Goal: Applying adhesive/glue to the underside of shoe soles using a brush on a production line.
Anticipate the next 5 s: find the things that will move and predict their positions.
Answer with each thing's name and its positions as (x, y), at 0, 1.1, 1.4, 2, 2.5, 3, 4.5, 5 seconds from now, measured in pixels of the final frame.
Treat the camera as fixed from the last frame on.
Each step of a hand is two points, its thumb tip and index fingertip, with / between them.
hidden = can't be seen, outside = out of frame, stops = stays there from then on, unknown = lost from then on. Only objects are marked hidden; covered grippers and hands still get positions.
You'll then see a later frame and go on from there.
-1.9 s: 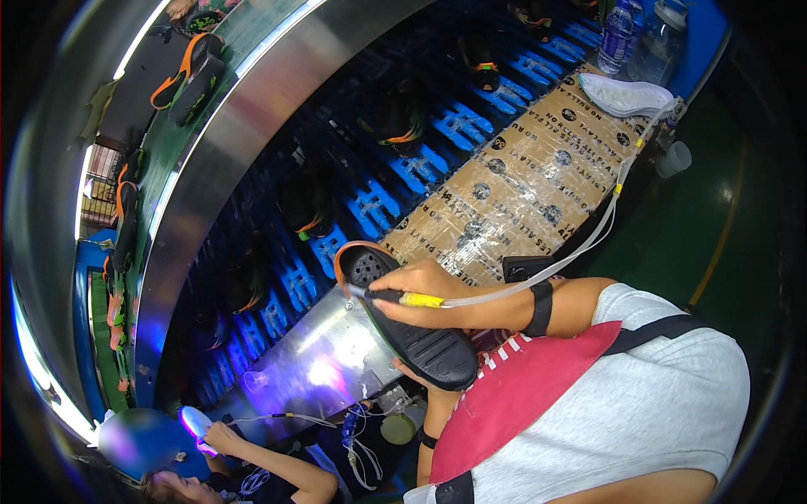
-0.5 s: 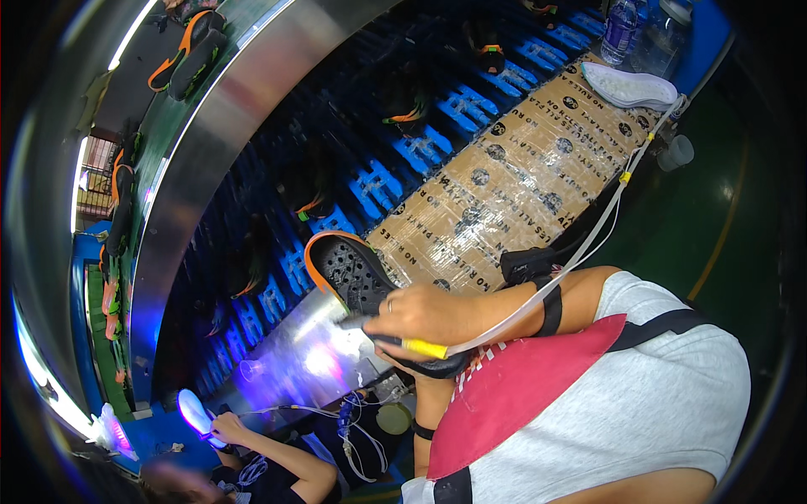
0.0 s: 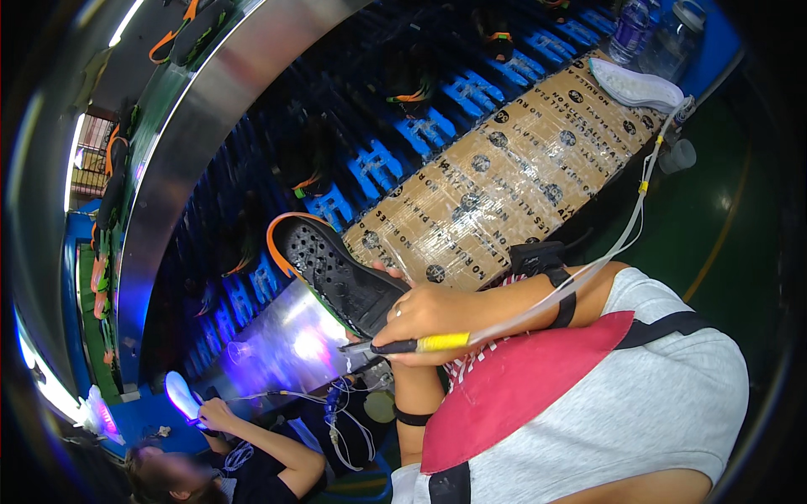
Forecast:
glue brush with yellow-taped handle: (401, 346) (429, 348) (432, 344) (444, 341) (461, 353) (459, 344) (457, 268) (454, 270)
black sole with orange and green trim: (345, 285) (306, 291) (300, 288) (339, 269) (406, 280) (423, 296) (413, 274) (403, 276)
left hand: (340, 327)/(361, 268) (305, 346)/(311, 274) (302, 352)/(310, 274) (301, 329)/(341, 265) (345, 307)/(383, 273) (375, 291)/(402, 281) (369, 287)/(400, 272) (364, 296)/(395, 272)
right hand: (400, 359)/(386, 343) (426, 363)/(406, 350) (424, 359)/(406, 348) (438, 355)/(414, 349) (463, 349)/(437, 358) (462, 348)/(433, 355) (447, 289)/(436, 277) (443, 284)/(428, 268)

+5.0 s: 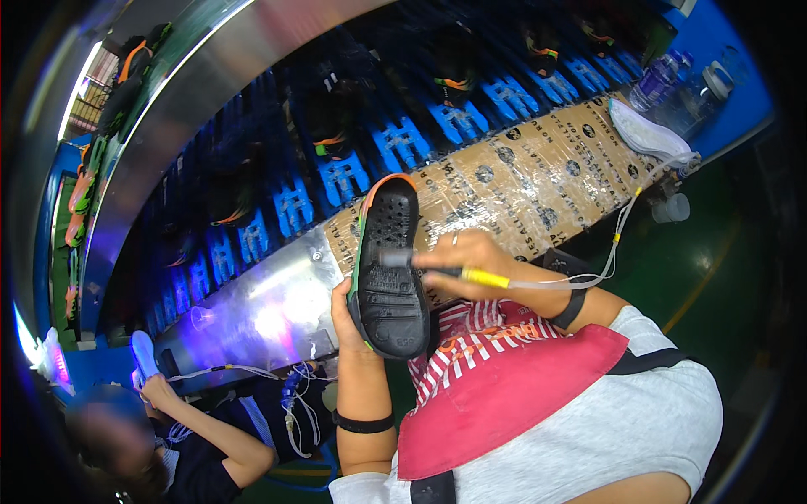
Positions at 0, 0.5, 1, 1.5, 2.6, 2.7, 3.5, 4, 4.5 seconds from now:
glue brush with yellow-taped handle: (446, 268) (469, 227) (484, 199) (492, 192) (511, 198) (512, 196) (503, 191) (501, 189) (512, 205)
black sole with orange and green trim: (388, 267) (344, 276) (329, 271) (299, 283) stops
black sole with orange and green trim: (83, 189) (83, 189) (83, 189) (83, 189) (84, 174) (86, 171) (72, 207) (332, 263) (399, 283)
left hand: (346, 279)/(382, 261) (337, 329)/(303, 313) (347, 313)/(293, 310) (311, 329)/(290, 334) (81, 207)/(65, 210) (79, 208)/(67, 213) (68, 250)/(75, 234) (346, 327)/(308, 288) (384, 310)/(420, 289)
right hand: (432, 280)/(421, 261) (460, 237)/(452, 221) (478, 201)/(468, 191) (491, 189)/(482, 184) (514, 198)/(504, 191) (514, 198)/(504, 190) (509, 191)/(495, 183) (501, 191)/(490, 181) (510, 210)/(498, 197)

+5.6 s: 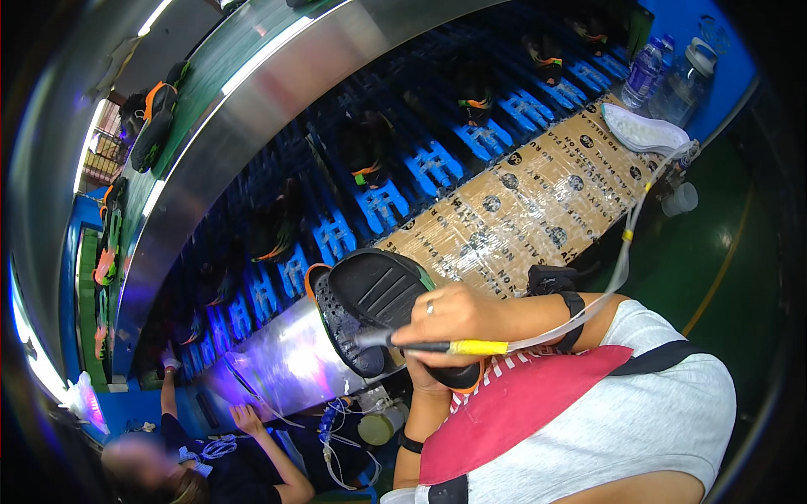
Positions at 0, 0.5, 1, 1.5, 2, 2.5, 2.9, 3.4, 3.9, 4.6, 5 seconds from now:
glue brush with yellow-taped handle: (429, 345) (431, 346) (444, 362) (444, 367) (465, 378) (456, 375) (462, 379) (464, 372) (485, 294) (502, 266) (431, 280)
black sole with orange and green trim: (398, 306) (381, 310) (353, 310) (324, 319) (327, 311) (348, 298) (409, 295) (418, 299) (315, 309) (424, 321) (418, 314)
left hand: (399, 337)/(427, 309) (380, 344)/(411, 316) (365, 341)/(396, 302) (335, 350)/(357, 306) (323, 348)/(364, 307) (331, 344)/(358, 306) (365, 327)/(389, 308) (381, 318)/(401, 307) (326, 334)/(329, 299) (393, 344)/(432, 312) (389, 349)/(415, 307)
right hand: (420, 351)/(404, 338) (423, 355)/(409, 344) (435, 370)/(419, 357) (441, 382)/(419, 372) (456, 392)/(433, 384) (446, 384)/(423, 379) (454, 384)/(434, 382) (460, 386)/(441, 383) (475, 312)/(456, 293) (486, 282)/(475, 265) (421, 285)/(419, 264)

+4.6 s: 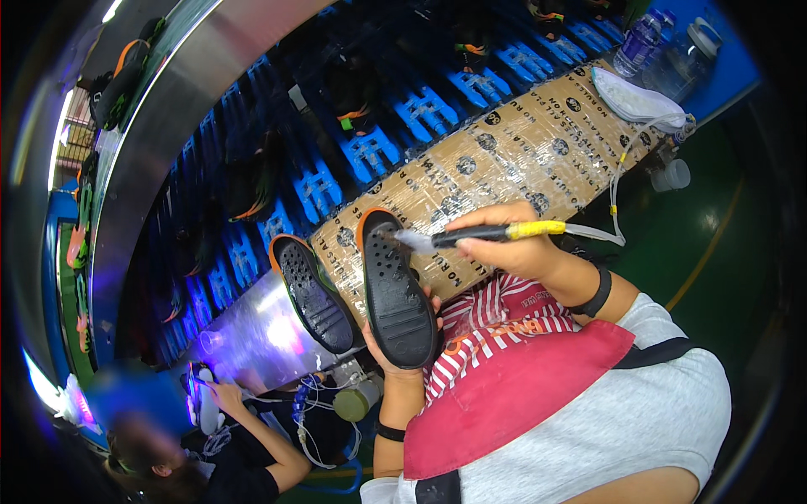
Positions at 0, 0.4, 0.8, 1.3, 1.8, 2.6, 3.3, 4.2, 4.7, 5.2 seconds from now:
glue brush with yellow-taped handle: (479, 233) (400, 248) (391, 277) (394, 283) (390, 334) (418, 362) (446, 362) (463, 359) (455, 341) (447, 267)
black sole with orange and green trim: (397, 290) (388, 282) (378, 281) (360, 283) (343, 269) (309, 282) (313, 266) (424, 281) (413, 294) (408, 280)
left hand: (365, 315)/(405, 281) (360, 321)/(387, 275) (363, 322)/(388, 276) (353, 324)/(377, 276) (343, 317)/(370, 265) (312, 337)/(328, 260) (284, 346)/(330, 266) (371, 285)/(390, 272) (366, 286)/(385, 282) (364, 289)/(392, 274)
right hand: (462, 250)/(450, 232) (389, 254)/(387, 231) (379, 286)/(371, 261) (383, 296)/(372, 274) (388, 337)/(376, 320) (415, 373)/(390, 363) (444, 386)/(417, 384) (471, 355)/(441, 361) (464, 345)/(439, 346) (435, 282)/(423, 267)

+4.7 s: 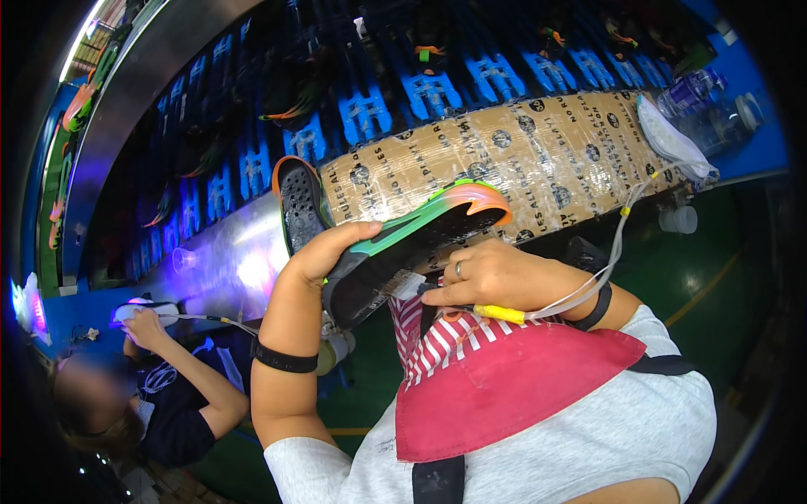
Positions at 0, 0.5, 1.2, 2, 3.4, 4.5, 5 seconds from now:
glue brush with yellow-taped handle: (456, 302) (467, 222) (449, 240) (512, 156) (518, 166) stops
black sole with orange and green trim: (300, 209) (300, 209) (300, 209) (300, 209) (262, 259) (259, 269) (259, 269)
black sole with orange and green trim: (411, 252) (410, 236) (395, 218) (358, 212) (300, 235) stops
black sole with orange and green trim: (81, 98) (81, 98) (81, 98) (81, 98) (81, 98) (87, 71) (71, 133)
left hand: (376, 221)/(394, 225) (370, 227)/(402, 220) (350, 226)/(387, 210) (384, 278)/(314, 242) (263, 317)/(258, 322) (81, 104)/(79, 110) (66, 195)/(72, 164)
right hand: (464, 309)/(439, 303) (451, 235)/(443, 216) (435, 264)/(424, 252) (509, 153)/(497, 144) (516, 164)/(509, 156) (517, 177)/(510, 165) (513, 173)/(503, 164)

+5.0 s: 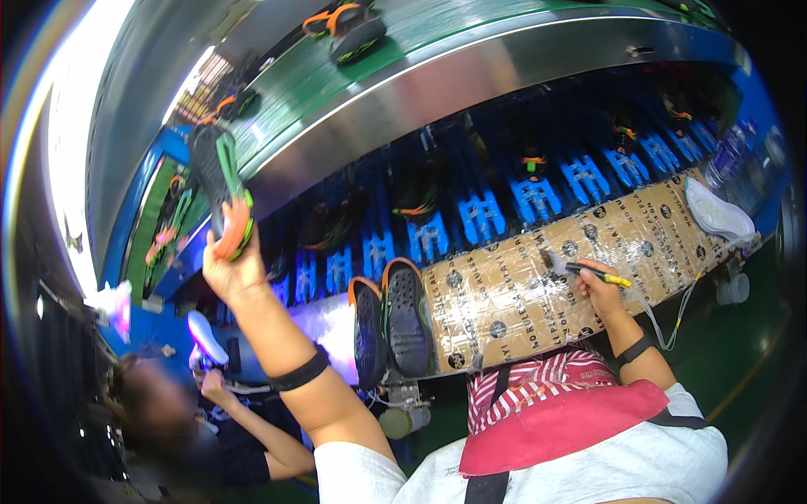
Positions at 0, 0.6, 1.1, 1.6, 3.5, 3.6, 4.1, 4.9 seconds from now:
glue brush with yellow-taped handle: (588, 271) (595, 259) (589, 265) (596, 273) (528, 377) (527, 374) (525, 397) (535, 403)
black sole with orange and green trim: (223, 189) (484, 324) (504, 338) (479, 343) (451, 334) (450, 336) (437, 333) (434, 317)
left hand: (215, 236)/(220, 212) (472, 366)/(458, 345) (487, 351)/(522, 344) (459, 350)/(505, 337) (441, 351)/(473, 327) (440, 351)/(475, 327) (423, 352)/(456, 320) (423, 351)/(451, 321)
right hand: (581, 273)/(574, 265) (594, 257)/(591, 245) (583, 269)/(582, 254) (589, 274)/(585, 259) (516, 385)/(510, 373) (517, 381)/(511, 368) (515, 402)/(503, 390) (525, 413)/(510, 406)

